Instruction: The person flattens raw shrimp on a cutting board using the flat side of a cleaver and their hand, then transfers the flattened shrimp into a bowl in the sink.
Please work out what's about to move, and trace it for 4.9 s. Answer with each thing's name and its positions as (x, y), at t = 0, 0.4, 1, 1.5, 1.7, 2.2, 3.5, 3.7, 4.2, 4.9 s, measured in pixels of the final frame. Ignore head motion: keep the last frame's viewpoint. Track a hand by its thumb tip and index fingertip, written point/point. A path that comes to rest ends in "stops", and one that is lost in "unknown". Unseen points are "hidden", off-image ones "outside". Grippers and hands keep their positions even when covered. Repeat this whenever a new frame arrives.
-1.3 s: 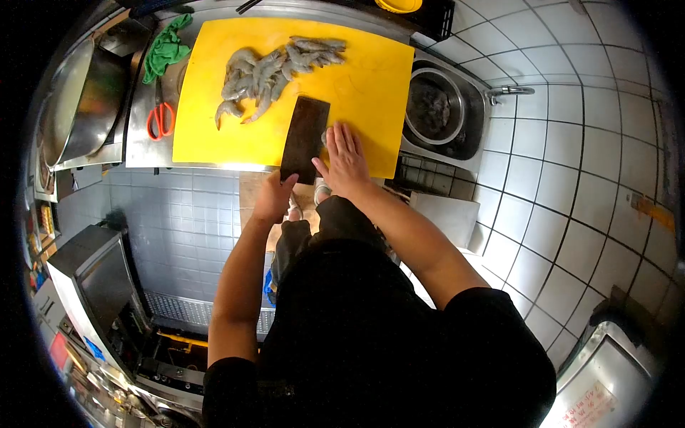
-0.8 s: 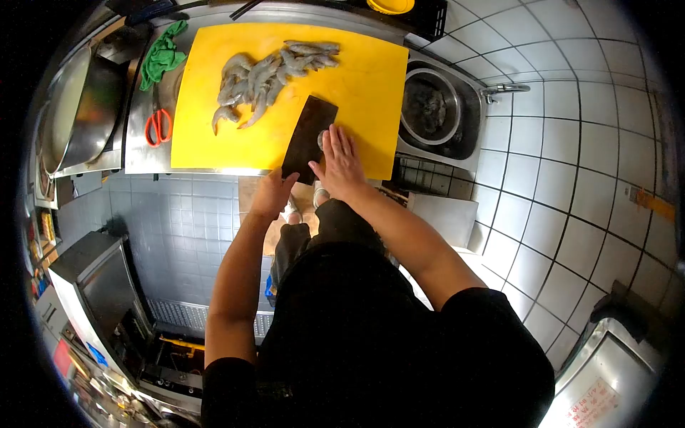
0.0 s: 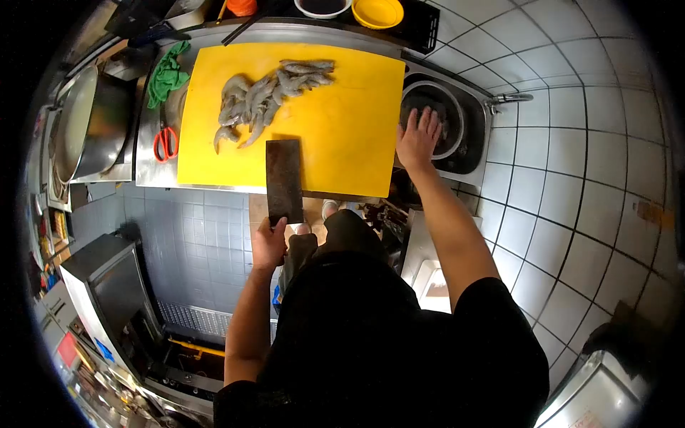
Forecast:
dark steel cleaver: (284, 180) (289, 191) (286, 190) (288, 183) (293, 181) (297, 176) (270, 174) (276, 166) (302, 141) (366, 118)
left hand: (285, 220)/(281, 228) (292, 228)/(286, 237) (286, 228)/(281, 234) (284, 219)/(282, 222) (289, 218)/(284, 227) (292, 212)/(288, 221) (274, 214)/(273, 221) (279, 209)/(277, 214) (313, 198)/(299, 177) (364, 167)/(357, 147)
right hand: (402, 124)/(416, 110) (292, 89)/(282, 74) (330, 133)/(326, 131) (322, 166)/(320, 145) (320, 170)/(322, 145) (308, 177)/(320, 146) (350, 158)/(355, 132) (426, 122)/(443, 110) (396, 117)/(409, 100) (414, 156)/(420, 146)

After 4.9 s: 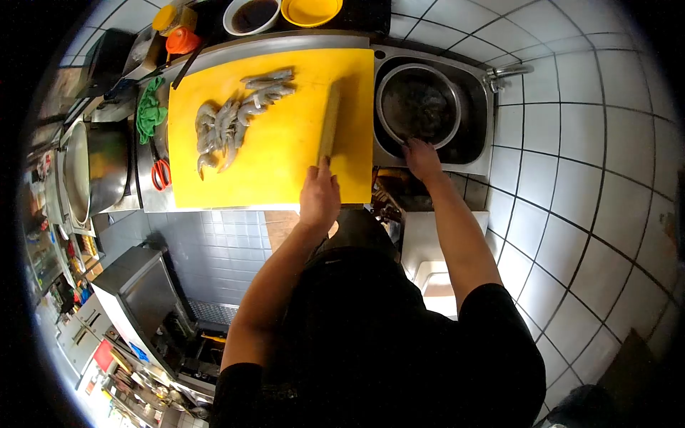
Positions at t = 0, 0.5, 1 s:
dark steel cleaver: (329, 124) (315, 107) (397, 115)
round steel bowl of shrimp: (418, 106) (426, 110) (438, 112)
left hand: (333, 177)/(324, 157) (325, 164)/(314, 144) (392, 168)/(385, 147)
right hand: (405, 150)/(412, 137) (413, 154)/(423, 157) (421, 154)/(432, 156)

